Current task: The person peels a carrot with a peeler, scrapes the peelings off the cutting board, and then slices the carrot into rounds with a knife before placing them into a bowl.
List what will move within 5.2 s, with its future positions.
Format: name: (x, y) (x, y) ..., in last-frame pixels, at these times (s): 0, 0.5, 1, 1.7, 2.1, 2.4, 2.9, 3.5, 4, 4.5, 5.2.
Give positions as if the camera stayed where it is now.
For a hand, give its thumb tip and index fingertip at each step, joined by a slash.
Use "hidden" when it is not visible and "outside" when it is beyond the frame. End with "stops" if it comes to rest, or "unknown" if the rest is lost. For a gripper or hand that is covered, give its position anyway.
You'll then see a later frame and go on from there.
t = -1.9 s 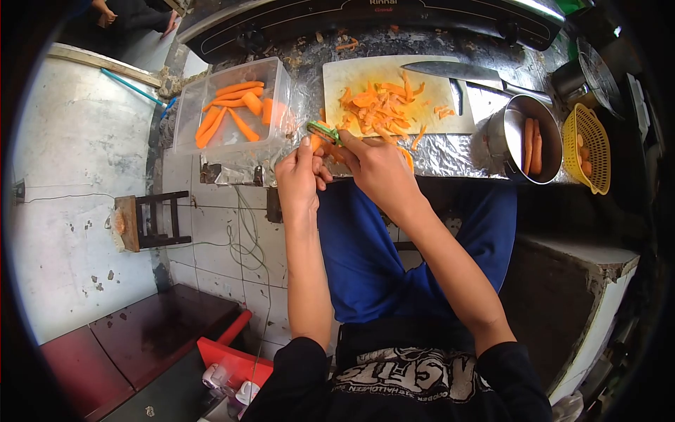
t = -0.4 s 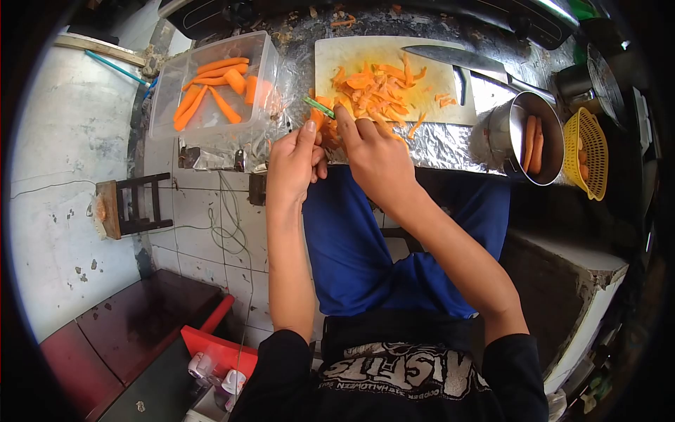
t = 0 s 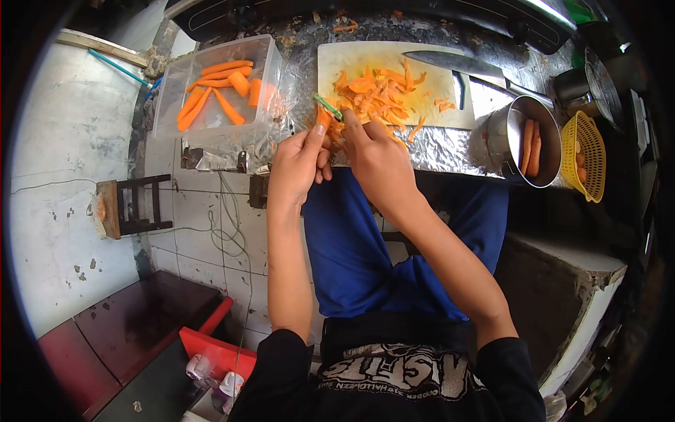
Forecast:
green vegetable peeler: (332, 110) (335, 94) (340, 89) (339, 99) (332, 99) (338, 90) (346, 99) (344, 90) (349, 103) (364, 97) (362, 93)
tapered peeled carrot: (323, 120) (315, 108) (319, 98) (318, 111) (316, 116) (325, 112) (323, 115) (329, 108) (329, 112) (341, 108) (347, 106)
metal peeler blade: hidden (327, 93) (332, 87) (331, 98) (325, 99) hidden hidden hidden (340, 101) hidden hidden
left hand: (320, 123)/(331, 147) (327, 103)/(313, 94) (327, 98)/(323, 93) (326, 110)/(319, 102) (320, 118)/(315, 108) (329, 117)/(322, 105) (326, 116)/(322, 105) (331, 114)/(326, 102) (335, 114)/(330, 101) (337, 116)/(336, 100) (340, 115)/(342, 98)
right hand: (355, 146)/(350, 111) (347, 120)/(350, 105) (353, 115)/(356, 103) (352, 122)/(361, 119) (349, 130)/(358, 124) (352, 124)/(362, 112) (357, 122)/(368, 119) (357, 126)/(368, 118) (356, 128)/(368, 124) (371, 118)/(382, 121) (367, 117)/(377, 117)

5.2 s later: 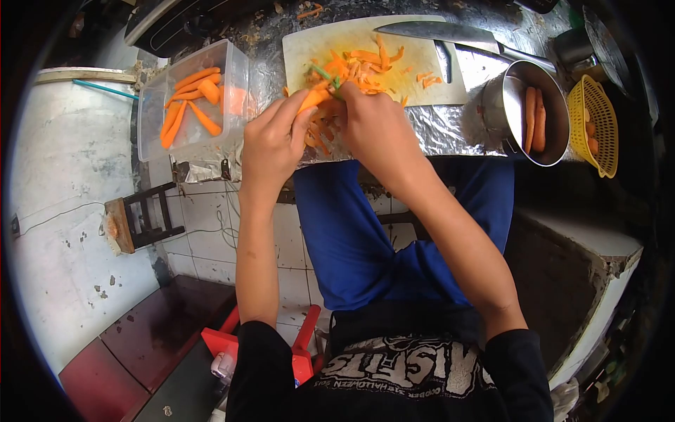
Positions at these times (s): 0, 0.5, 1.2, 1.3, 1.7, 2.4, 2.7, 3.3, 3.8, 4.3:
green vegetable peeler: (330, 81) (329, 95) (333, 82) (325, 94) (322, 91) (350, 77) (348, 55) (329, 92) (293, 157) (376, 203)
tapered peeled carrot: (313, 99) (304, 103) (305, 100) (301, 102) (301, 104) (300, 98) (284, 105) (235, 141) (227, 212) (253, 280)
metal peeler blade: hidden (317, 94) (315, 91) (315, 90) (315, 93) (341, 76) (327, 94) (293, 148) hidden hidden
left hand: (308, 111)/(307, 92) (308, 108)/(304, 90) (307, 105)/(302, 93) (308, 106)/(302, 94) (304, 110)/(302, 96) (299, 108)/(294, 88) (286, 117)/(277, 89) (239, 150)/(232, 124) (250, 204)/(235, 164) (256, 261)/(229, 221)
right hand: (339, 106)/(351, 104) (333, 118)/(350, 115) (338, 109)/(354, 109) (332, 118)/(347, 115) (331, 118)/(346, 115) (358, 105)/(374, 103) (351, 76)/(365, 79) (328, 111)/(333, 132) (256, 211)/(259, 178) (306, 260)/(287, 185)

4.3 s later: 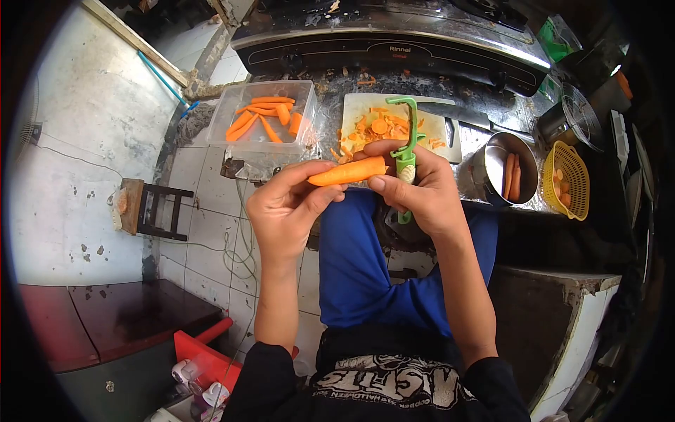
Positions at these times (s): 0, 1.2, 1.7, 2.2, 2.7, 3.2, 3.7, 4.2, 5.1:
green vegetable peeler: (406, 160) (410, 178) (406, 175) (452, 195) (455, 193) (452, 211) (449, 225) (443, 234) (439, 240)
tapered peeled carrot: (350, 172) (329, 163) (369, 184) (352, 117) (362, 111) (389, 123) stops
metal peeler blade: hidden hidden (390, 169) (438, 205) (443, 206) (432, 213) (452, 200) (443, 218) (436, 221)
left hand: (334, 188)/(327, 162) (335, 164)/(331, 156) (379, 181)/(376, 183) (354, 121)/(345, 116) (354, 108)/(346, 105) (427, 212)/(440, 198) (453, 205)/(452, 185) (448, 202)/(447, 181) (440, 200)/(438, 180)
right hand: (370, 180)/(366, 151) (398, 177)/(392, 180) (392, 173)/(388, 181) (443, 196)/(439, 198) (451, 197)/(441, 196) (437, 218)/(430, 218) (444, 230)/(432, 231) (438, 243)/(430, 258) (429, 258)/(429, 254)

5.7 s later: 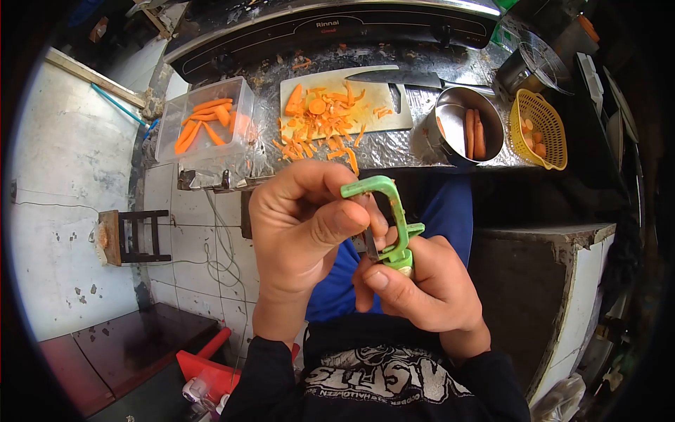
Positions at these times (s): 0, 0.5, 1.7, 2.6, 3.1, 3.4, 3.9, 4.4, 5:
green vegetable peeler: (397, 253) (384, 252) (375, 138) (377, 145) stops
tapered peeled carrot: (294, 100) (294, 100) (295, 99) (271, 112) (279, 103) (281, 100) stops
large kitchen knife: (418, 79) (418, 79) (418, 79) (391, 72) (400, 60) (355, 60) (323, 72) (319, 99) (309, 93)
metal peeler blade: (369, 241) (363, 241) (364, 136) (357, 144) stops
left hand: (348, 219)/(355, 190) (342, 216)/(340, 190) (288, 113)/(276, 104) (263, 124)/(260, 115) (272, 114)/(267, 107) (275, 108)/(270, 101) stops
right hand: (361, 279)/(367, 276) (352, 283)/(363, 285) (382, 147)/(387, 134) (422, 81)/(420, 72) (426, 74)/(426, 63) (391, 68)/(385, 56) (356, 88)/(338, 64) (343, 124)/(331, 89) (340, 111)/(335, 98)

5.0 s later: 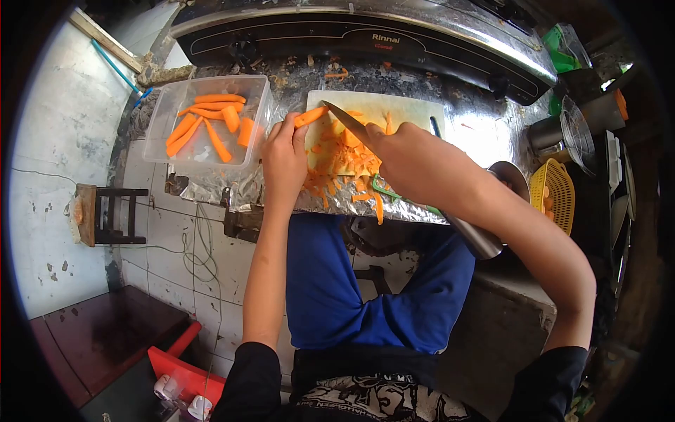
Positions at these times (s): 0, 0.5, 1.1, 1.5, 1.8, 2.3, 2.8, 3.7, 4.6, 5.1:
tapered peeled carrot: (310, 116) (303, 115) (287, 147) (240, 150) (236, 163) (245, 188) (394, 126) (397, 127) (261, 94) (191, 150)
large kitchen knife: (359, 131) (360, 136) (426, 112) (437, 114) (440, 124) (453, 144) (482, 142) (442, 160) (482, 195) (526, 208)
left hand: (303, 126)/(299, 114) (297, 126)/(290, 116) (261, 165)/(275, 139) (209, 199)/(197, 157) (203, 219)/(184, 171) (228, 256)/(221, 177) (413, 145)/(412, 123) (413, 136)/(414, 124) (262, 104)/(272, 97) (166, 97)/(169, 89)
right hand: (392, 165)/(386, 143) (402, 179)/(402, 169) (465, 158)/(443, 110) (470, 160)/(451, 109) (478, 172)/(461, 122) (486, 192)/(475, 144) (490, 182)/(493, 144) (434, 203)/(448, 167) (494, 213)/(493, 178) (531, 235)/(535, 198)

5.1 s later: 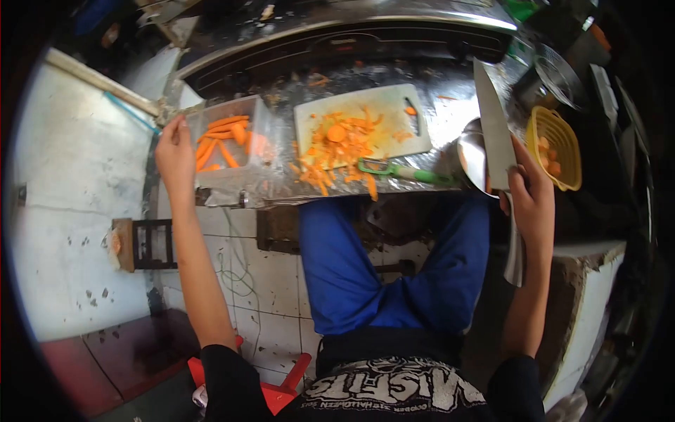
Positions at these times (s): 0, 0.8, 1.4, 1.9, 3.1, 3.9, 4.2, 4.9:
green vegetable peeler: (399, 171) (399, 171) (399, 171) (399, 171) (399, 171) (333, 119) (336, 142) (333, 94)
large kitchen knife: (499, 148) (569, 208) (557, 192) (452, 130) (385, 85) stops
slim unpeeled carrot: (463, 158) (460, 175) (490, 124) (374, 124) (297, 193) (285, 157) (284, 159) (264, 181)
metal peeler blade: (372, 168) (372, 168) (372, 168) (372, 168) (372, 168) (316, 124) (319, 151) hidden
pile of carrot peelings: (339, 142) (339, 142) (339, 142) (339, 142) (339, 142) (341, 149) (343, 158) (344, 151)
left hand: (182, 122)/(183, 118) (468, 159)/(474, 156) (490, 136)/(490, 132) (368, 141)/(383, 131) (287, 205)/(302, 197) (290, 172)/(288, 165) (289, 173)/(290, 162) (270, 194)/(268, 181)
right hand: (513, 174)/(508, 136) (570, 233)/(575, 206) (561, 216)/(564, 188) (466, 137)/(463, 108) (390, 154)/(401, 142) (342, 122)/(326, 105) (345, 149)/(328, 132) (338, 102)/(332, 91)

